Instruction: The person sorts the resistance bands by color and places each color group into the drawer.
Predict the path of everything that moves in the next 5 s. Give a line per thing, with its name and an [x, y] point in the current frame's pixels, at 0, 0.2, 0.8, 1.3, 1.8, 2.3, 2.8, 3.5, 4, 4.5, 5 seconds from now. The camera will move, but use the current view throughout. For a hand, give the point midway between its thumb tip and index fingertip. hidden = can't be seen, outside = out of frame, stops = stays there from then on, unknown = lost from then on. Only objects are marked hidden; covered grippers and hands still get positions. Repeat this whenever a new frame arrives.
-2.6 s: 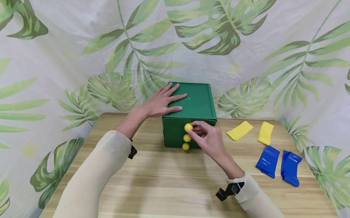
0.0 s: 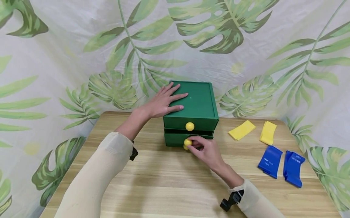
green middle drawer with yellow knob: [188, 139] [188, 140] [189, 145] [189, 148] [189, 151] stops
right hand: [181, 144] [181, 146] [181, 157] [181, 163] [181, 167] [187, 171] [206, 170] [233, 153] [245, 149] [254, 150] [262, 150]

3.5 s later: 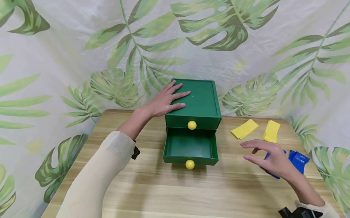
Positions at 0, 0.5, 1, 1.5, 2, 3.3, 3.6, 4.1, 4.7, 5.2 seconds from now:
blue resistance band: [271, 163] [271, 163] [271, 163] [271, 163] [271, 163] [273, 163] [273, 163] [272, 162] [268, 159] [267, 152]
right hand: [236, 152] [248, 148] [257, 149] [266, 150] [267, 150] [268, 153] [270, 152] [270, 149] [268, 147] [267, 140]

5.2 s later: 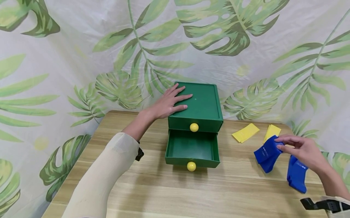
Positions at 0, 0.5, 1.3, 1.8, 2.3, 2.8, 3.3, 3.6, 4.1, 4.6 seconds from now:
blue resistance band: [268, 154] [262, 150] [246, 146] [234, 143] [217, 139] [200, 136] [189, 136] [186, 136] [179, 136] [177, 143]
right hand: [268, 144] [263, 139] [250, 136] [238, 134] [219, 131] [200, 129] [186, 129] [182, 128] [178, 129] [172, 139]

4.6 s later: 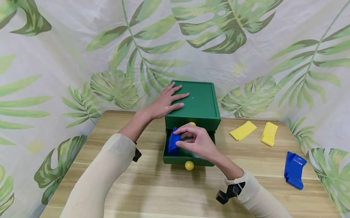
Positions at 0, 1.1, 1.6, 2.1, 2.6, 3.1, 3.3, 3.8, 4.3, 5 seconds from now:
blue resistance band: [174, 142] [187, 147] [192, 149] stops
right hand: [169, 139] [188, 143] [194, 142] [210, 138] [227, 140] [241, 143] [246, 145] [261, 149] [276, 154] [283, 158]

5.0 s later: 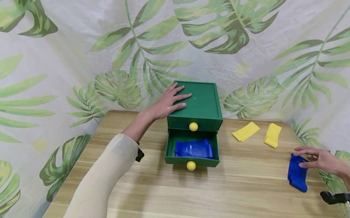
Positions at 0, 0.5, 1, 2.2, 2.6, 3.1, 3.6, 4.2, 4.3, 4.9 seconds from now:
blue resistance band: [297, 173] [298, 173] [298, 173] [292, 166] [286, 158] [278, 149] [269, 144] [258, 143] [256, 142] [242, 141]
right hand: [287, 160] [287, 161] [289, 162] [286, 155] [283, 148] [278, 139] [270, 135] [258, 132] [256, 132] [243, 131]

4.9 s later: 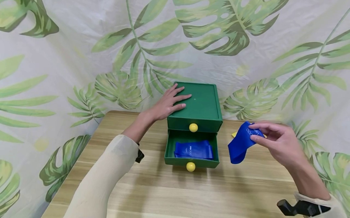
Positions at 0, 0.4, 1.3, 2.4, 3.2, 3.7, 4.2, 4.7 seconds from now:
blue resistance band: [242, 142] [229, 139] [190, 138] [180, 147] [188, 148] [192, 147] stops
right hand: [243, 133] [230, 130] [190, 131] [181, 143] [191, 146] [197, 145] [196, 157] [188, 169]

